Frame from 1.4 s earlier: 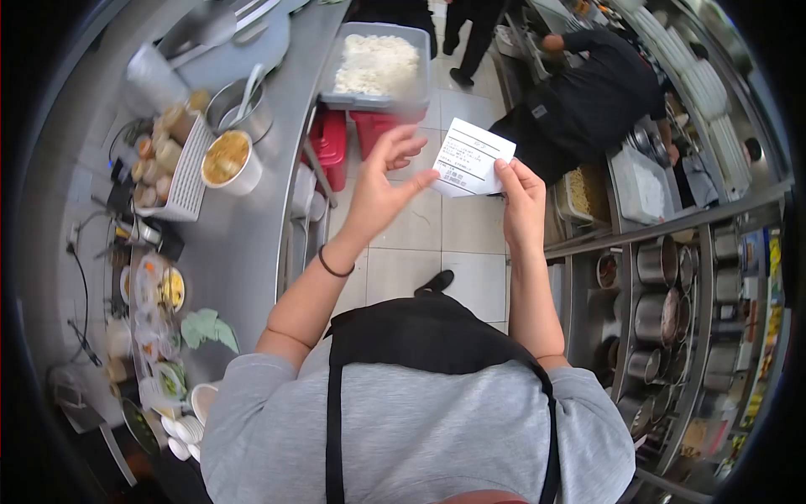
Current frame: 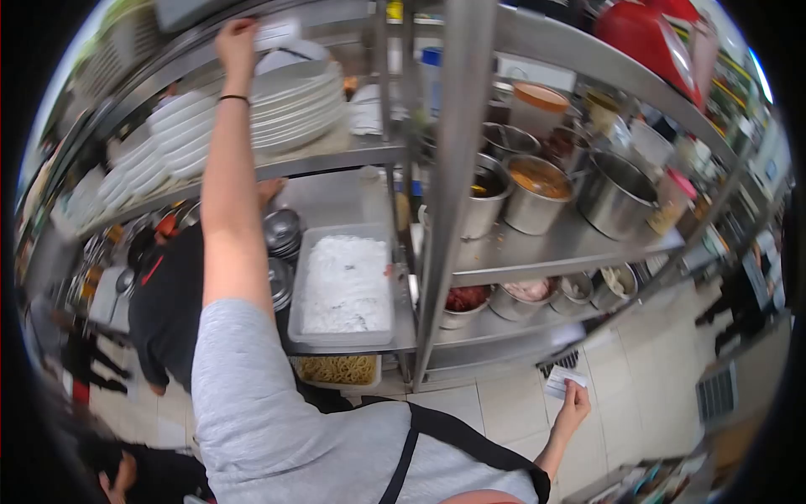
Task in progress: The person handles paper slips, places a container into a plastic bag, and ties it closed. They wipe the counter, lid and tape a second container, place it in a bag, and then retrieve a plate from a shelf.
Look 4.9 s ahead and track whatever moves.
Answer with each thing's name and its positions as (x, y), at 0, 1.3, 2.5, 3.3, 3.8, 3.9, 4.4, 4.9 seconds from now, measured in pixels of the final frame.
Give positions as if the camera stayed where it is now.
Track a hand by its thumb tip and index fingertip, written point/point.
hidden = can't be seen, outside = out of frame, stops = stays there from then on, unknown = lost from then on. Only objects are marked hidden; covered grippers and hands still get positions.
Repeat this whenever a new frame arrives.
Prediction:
small white order slip: (564, 383) (699, 370) (732, 229) (737, 157) hidden hidden hidden hidden
left hand: (257, 20)/(252, 18) (686, 357)/(682, 357) (640, 308)/(634, 307) (662, 316)/(660, 321) (673, 299)/(667, 301) (678, 301)/(674, 302) (681, 407)/(679, 410) (656, 431)/(652, 434)
right hand: (573, 381)/(568, 379) (702, 382)/(703, 375) (734, 235)/(734, 230) (738, 159)/(739, 156) (738, 202)/(737, 200) (732, 211)/(729, 210) (722, 304)/(720, 306) (693, 372)/(691, 376)

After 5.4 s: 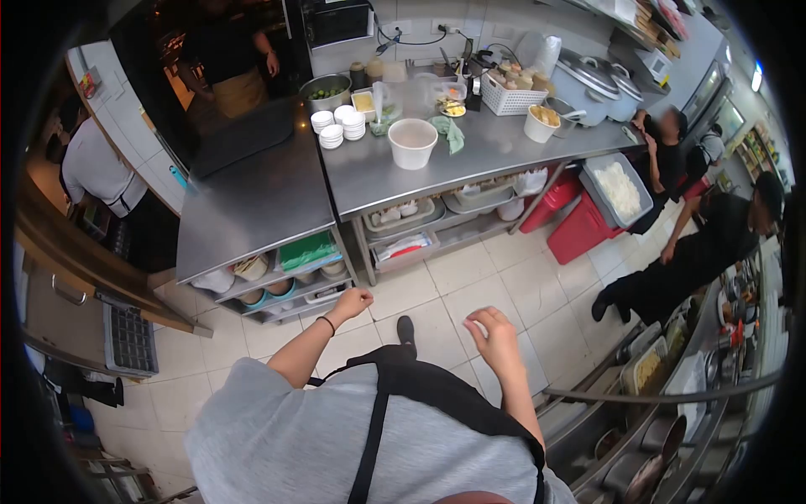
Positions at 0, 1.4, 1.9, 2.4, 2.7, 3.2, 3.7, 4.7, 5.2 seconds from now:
green cleaning cloth: (448, 131) (447, 142) (476, 139) (469, 119) stops
translucent plastic bag: hidden hidden hidden hidden hidden hidden (396, 265) (407, 280) (429, 264)
red-edged pack of plastic bags: (404, 248) (404, 248) (404, 248) (404, 248) (404, 248) (401, 251) (407, 265) stops
left hand: (371, 299)/(369, 296) (417, 104)/(401, 101) (390, 81)/(386, 87) (368, 146)/(358, 153) (369, 255)/(366, 259) (448, 338)/(446, 342) (444, 332)/(445, 336) (429, 294)/(430, 298) (416, 265)/(415, 254)
right hand: (471, 318)/(475, 313) (460, 136)/(455, 130) (487, 128)/(482, 125) (457, 131)/(451, 124) (441, 262)/(438, 263) (410, 260)/(404, 257) (405, 264)/(403, 261) (417, 278)/(417, 278) (437, 250)/(417, 245)

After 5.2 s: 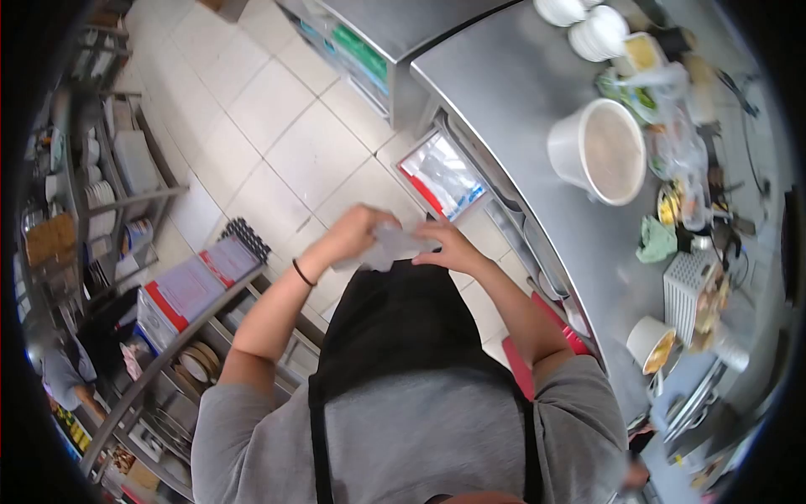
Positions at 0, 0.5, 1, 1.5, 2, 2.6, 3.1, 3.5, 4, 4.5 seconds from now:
white lidded takeout tub: (601, 151) (601, 151) (601, 151) (601, 151) (601, 151) (601, 151) (605, 157) (671, 291) (687, 216) (585, 141)
translucent plastic bag: (388, 247) (586, 259) (699, 243) (706, 253) (691, 298) (738, 214) (734, 177) (651, 205) (635, 216) (534, 127)
small white order slip: hidden hidden hidden hidden hidden hidden hidden (716, 123) (713, 146) (620, 67)
left hand: (375, 230)/(395, 221) (517, 135)/(526, 124) (712, 260)/(723, 218) (718, 103)/(726, 80) outside (711, 73)/(719, 64) (692, 8)/outside (670, 98)/(646, 76) (660, 129)/(639, 117) (562, 72)/(548, 61)
right hand: (422, 248)/(420, 214) (618, 297)/(592, 268) (694, 275)/(694, 267) (720, 326)/(723, 340) (738, 312)/(739, 323) (751, 233)/(761, 229) (647, 193)/(640, 175) (672, 328)/(675, 316) (692, 279)/(695, 252) (626, 174)/(624, 148)

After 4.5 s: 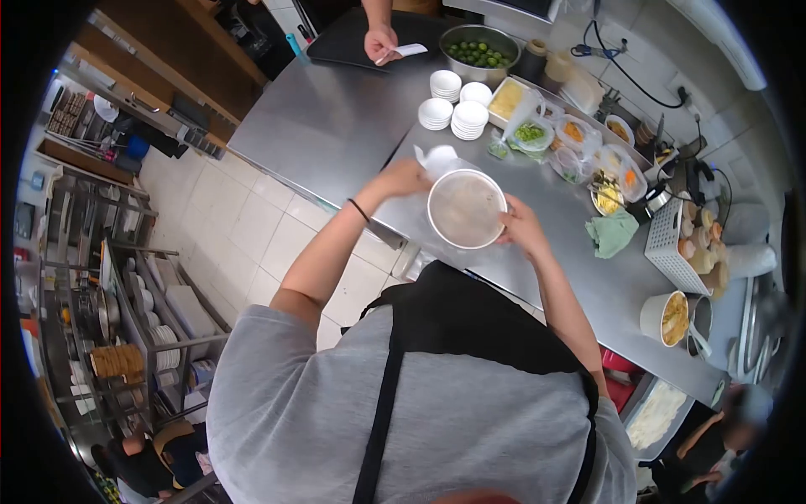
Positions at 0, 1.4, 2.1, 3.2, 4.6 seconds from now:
translucent plastic bag: (421, 224) (452, 213) stops
printed white order ticket: (405, 50) (539, 105) (580, 143) hidden hidden
small white order slip: (437, 160) (390, 147) (495, 157) (523, 177) (510, 148)
small white order slip: hidden hidden hidden (550, 154) (590, 177)
long printed receipt: hidden (379, 124) (515, 136) (530, 148) (569, 144)
left hand: (430, 177)/(422, 174) (375, 154)/(387, 137) (483, 151)/(483, 117) (514, 161)/(513, 130) (489, 142)/(494, 111)
right hand: (502, 212)/(498, 195) (532, 90)/(534, 81) (517, 154)/(534, 105) (549, 159)/(549, 152) (598, 171)/(595, 161)

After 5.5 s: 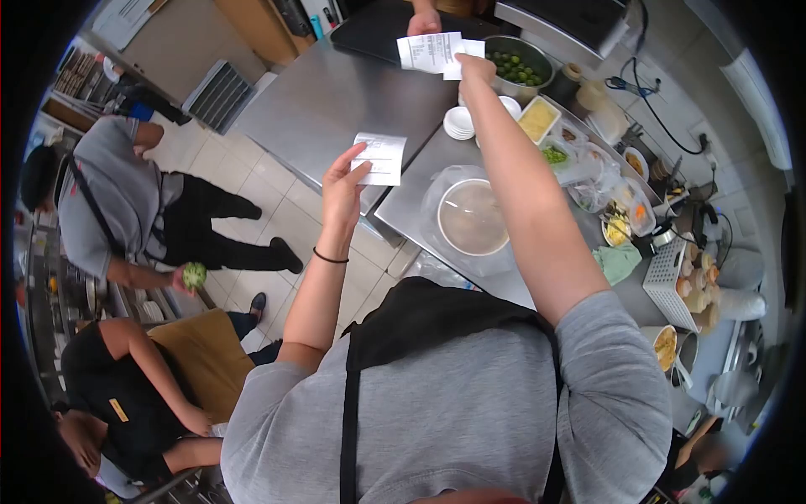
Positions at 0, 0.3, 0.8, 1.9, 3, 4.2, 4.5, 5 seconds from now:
translucent plastic bag: (466, 224) (466, 224) (466, 224) (456, 191) (457, 196) (475, 211) (483, 210) (498, 235)
printed white order ticket: hidden hidden hidden (490, 91) (490, 216) (493, 209) stops
small white order slip: (378, 159) (384, 140) (415, 131) (408, 188) hidden (429, 176) (435, 169) (486, 158)
small white order slip: (465, 58) (453, 48) (455, 118) (413, 189) hidden hidden (438, 174) (485, 175)
long printed receipt: (428, 52) (412, 45) hidden hidden hidden hidden hidden hidden
left hand: (369, 160)/(365, 142) (373, 142)/(370, 123) (409, 131)/(411, 114) (403, 175)/(395, 176) (413, 173)/(407, 176) (449, 159)/(447, 150) (451, 152)/(445, 144) (478, 198)/(472, 186)
right hand: (455, 49)/(459, 54) (444, 42)/(451, 48) (460, 126)/(477, 91) (465, 179)/(458, 176) (507, 224)/(514, 214) (530, 257)/(525, 255) (546, 267)/(545, 256) (501, 211)/(498, 190)

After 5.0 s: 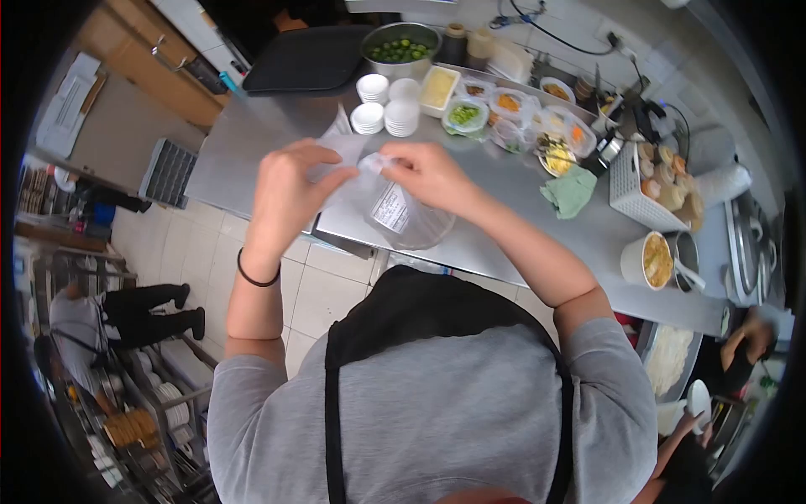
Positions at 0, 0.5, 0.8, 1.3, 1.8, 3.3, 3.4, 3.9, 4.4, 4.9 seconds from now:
white lidded takeout tub: (413, 212) (311, 148) (270, 97) stops
translucent plastic bag: (403, 199) (288, 116) (264, 94) stops
small white order slip: (338, 132) (198, 203) (210, 195) (290, 143) (392, 137) (458, 128) (453, 133) (415, 128) (388, 155) (310, 238)
small white order slip: (343, 146) (223, 208) (230, 197) (310, 144) (473, 106) (467, 114) (468, 118) (617, 30) (696, 14) hidden
left hand: (344, 168)/(336, 161) (208, 213)/(211, 205) (219, 203)/(219, 193) (295, 149)/(272, 122) (373, 137)/(384, 116) (443, 117)/(461, 108) (446, 117)/(460, 112) (409, 107)/(423, 96) (374, 135)/(389, 130) (294, 229)/(309, 222)
right hand: (381, 173)/(373, 156) (252, 60)/(253, 64) (251, 77)/(251, 71) (323, 140)/(330, 110) (493, 112)/(496, 102) (465, 167)/(468, 134) (468, 162)/(481, 127) (646, 66)/(648, 60) unknown

